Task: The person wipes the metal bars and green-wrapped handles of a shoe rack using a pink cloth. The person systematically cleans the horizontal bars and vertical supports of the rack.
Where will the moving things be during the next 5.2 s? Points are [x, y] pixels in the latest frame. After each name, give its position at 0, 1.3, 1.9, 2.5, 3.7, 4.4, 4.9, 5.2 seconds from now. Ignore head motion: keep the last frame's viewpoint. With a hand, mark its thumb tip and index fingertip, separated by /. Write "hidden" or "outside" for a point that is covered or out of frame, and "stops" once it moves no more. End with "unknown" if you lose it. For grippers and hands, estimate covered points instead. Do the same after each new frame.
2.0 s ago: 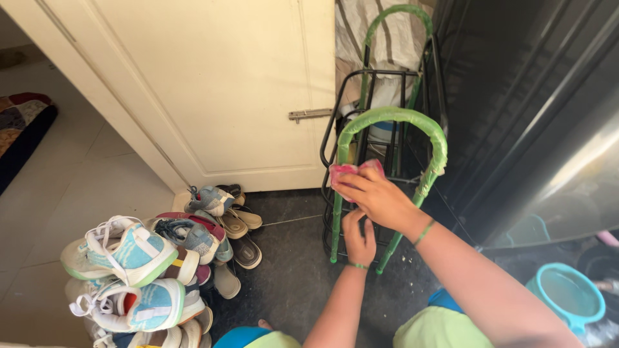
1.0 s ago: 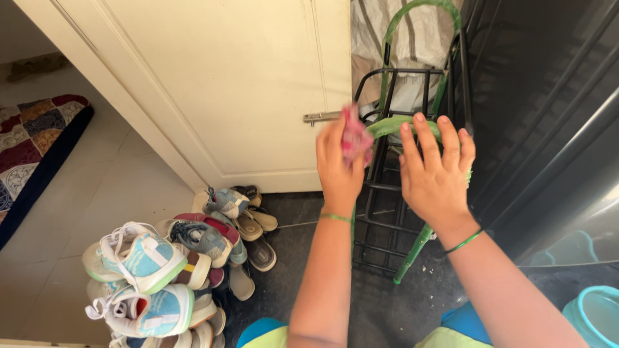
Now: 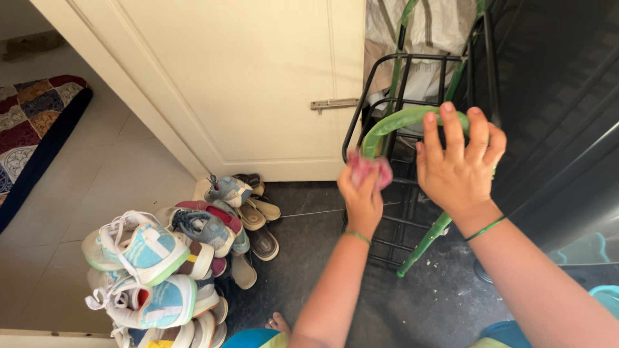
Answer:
pink cloth: [369, 170] [357, 200] [361, 169] [352, 225] [352, 246] [356, 243] [363, 200] [385, 160]
black metal shoe rack with green handles: [418, 130] [417, 137] [420, 137] [414, 146] [407, 151] [418, 144] [418, 140] [430, 139]
left hand: [374, 181]/[377, 167] [365, 211]/[365, 206] [369, 186]/[369, 183] [358, 235]/[358, 228] [355, 255]/[358, 242] [358, 243]/[359, 235] [369, 200]/[369, 198] [390, 173]/[378, 154]
right hand: [423, 140]/[430, 115] [390, 187]/[384, 158] [389, 190]/[381, 158] [390, 191]/[380, 158] [395, 192]/[380, 163] [397, 188]/[380, 157] [399, 195]/[384, 160] [411, 186]/[399, 149]

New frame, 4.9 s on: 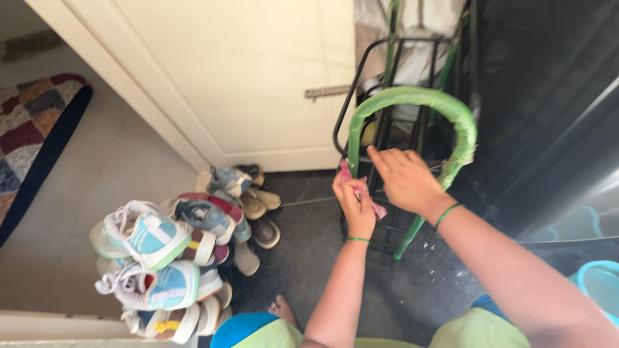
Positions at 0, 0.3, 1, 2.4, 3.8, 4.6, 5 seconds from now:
pink cloth: [356, 188] [371, 145] [498, 140] hidden [377, 105] [382, 98] [504, 92]
black metal shoe rack with green handles: [406, 126] [413, 124] [404, 122] [381, 145] [368, 143] [367, 140] [365, 137]
left hand: [362, 187]/[362, 185] [376, 158]/[365, 140] [462, 133]/[447, 148] [259, 128]/[263, 135] [322, 124]/[314, 112] stops
right hand: [389, 180]/[374, 147] [395, 170]/[385, 135] [512, 124]/[527, 109] [422, 141]/[413, 123] [375, 128]/[364, 103] [374, 123]/[368, 95] [485, 118]/[500, 83]

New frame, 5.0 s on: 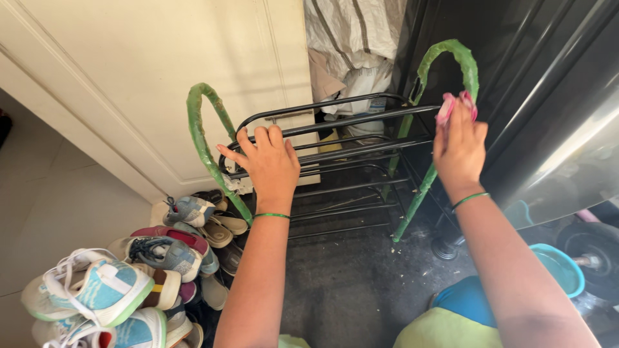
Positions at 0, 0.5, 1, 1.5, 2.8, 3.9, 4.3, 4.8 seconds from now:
pink cloth: [455, 107] [423, 142] [428, 130] [330, 153] [442, 102] [279, 129] [243, 157] [272, 166]
black metal shoe rack with green handles: [334, 157] [332, 156] [336, 156] [336, 154] [336, 154] [356, 154] [353, 157] [347, 155]
left hand: [286, 143]/[277, 135] [284, 145]/[276, 132] [290, 152]/[279, 125] [290, 150]/[280, 130] [303, 153]/[283, 132] [225, 138]/[228, 127] [222, 140]/[229, 133] [218, 143]/[209, 133]
right hand: [441, 131]/[450, 100] [410, 168]/[411, 149] [426, 148]/[427, 129] [342, 172]/[330, 146] [428, 124]/[421, 101] [268, 159]/[256, 133] [252, 188]/[232, 167] [285, 183]/[269, 161]

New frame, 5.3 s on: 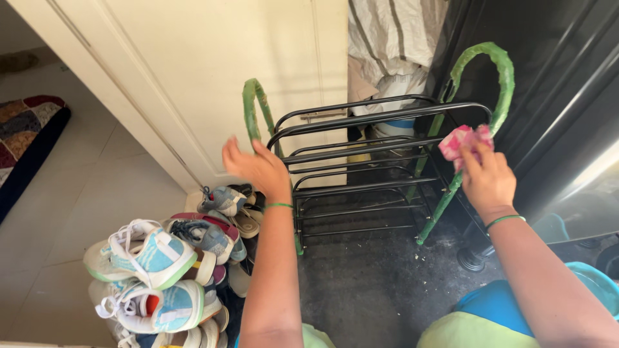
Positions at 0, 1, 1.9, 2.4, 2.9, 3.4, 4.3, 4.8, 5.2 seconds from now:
pink cloth: [462, 144] [416, 136] [437, 140] [297, 169] [355, 170] [358, 178] [376, 189] [415, 154] [322, 174]
left hand: [264, 142]/[249, 133] [326, 176]/[312, 149] [319, 178]/[315, 149] [278, 201]/[270, 193] [317, 190]/[308, 179] [325, 188]/[319, 182] [353, 186]/[330, 174] [356, 186]/[331, 174] [353, 195]/[326, 172]
right hand: [463, 163]/[461, 146] [399, 158]/[401, 132] [426, 158]/[435, 127] [302, 196]/[288, 175] [357, 166]/[356, 162] [362, 171]/[359, 158] [382, 193]/[371, 183] [403, 154]/[405, 152] [327, 173]/[329, 171]

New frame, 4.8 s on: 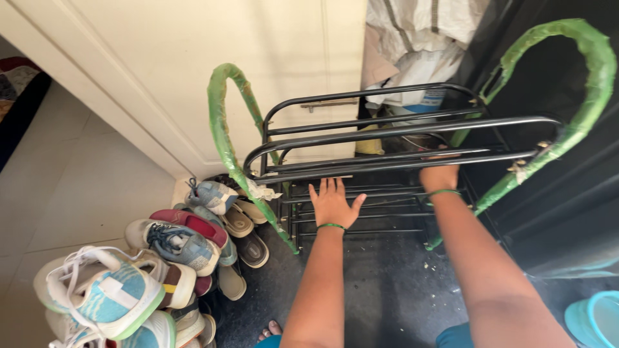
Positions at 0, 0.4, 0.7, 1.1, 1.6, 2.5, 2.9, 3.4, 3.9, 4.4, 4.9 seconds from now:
pink cloth: [440, 155] [326, 174] [407, 173] [359, 168] [295, 160] [291, 206] [299, 208] [424, 194] [434, 163] [440, 166] [404, 186]
left hand: [365, 194]/[336, 176] [361, 204]/[329, 175] [365, 196]/[330, 178] [368, 199]/[341, 180] [362, 209]/[346, 184] [311, 221]/[293, 217] [320, 211]/[299, 211] [351, 192]/[330, 176] [369, 199]/[350, 185] [369, 211]/[353, 181] [367, 209]/[353, 178]
right hand: [424, 154]/[427, 152] [332, 173]/[334, 170] [408, 161]/[409, 161] [406, 159]/[412, 160] [287, 185]/[284, 176] [299, 209]/[286, 184] [309, 213]/[305, 205] [433, 199]/[430, 184] [431, 162]/[439, 158] [439, 172]/[450, 174] [412, 186]/[412, 188]

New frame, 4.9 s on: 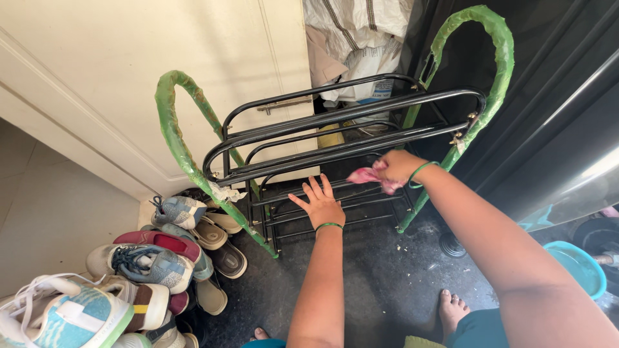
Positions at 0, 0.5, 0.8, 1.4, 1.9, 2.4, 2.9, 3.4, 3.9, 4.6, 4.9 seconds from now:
pink cloth: [370, 176] [408, 171] [334, 173] [294, 183] [261, 191] [296, 198] [400, 178] [387, 163] [337, 173] [397, 166] [392, 170]
left hand: [338, 203]/[321, 175] [339, 204]/[323, 175] [337, 203]/[321, 174] [342, 205]/[324, 176] [330, 216]/[291, 217] [301, 222]/[271, 215] [316, 231]/[293, 212] [335, 218]/[307, 204] [341, 229]/[311, 205] stops
right hand: [377, 175]/[378, 177] [379, 180]/[382, 177] [330, 173]/[330, 178] [345, 160]/[346, 154] [266, 194]/[253, 188] [320, 212]/[305, 208] [415, 200]/[397, 188] [386, 185]/[383, 167] [336, 196]/[331, 179] [398, 173]/[396, 168] [377, 180]/[382, 161]

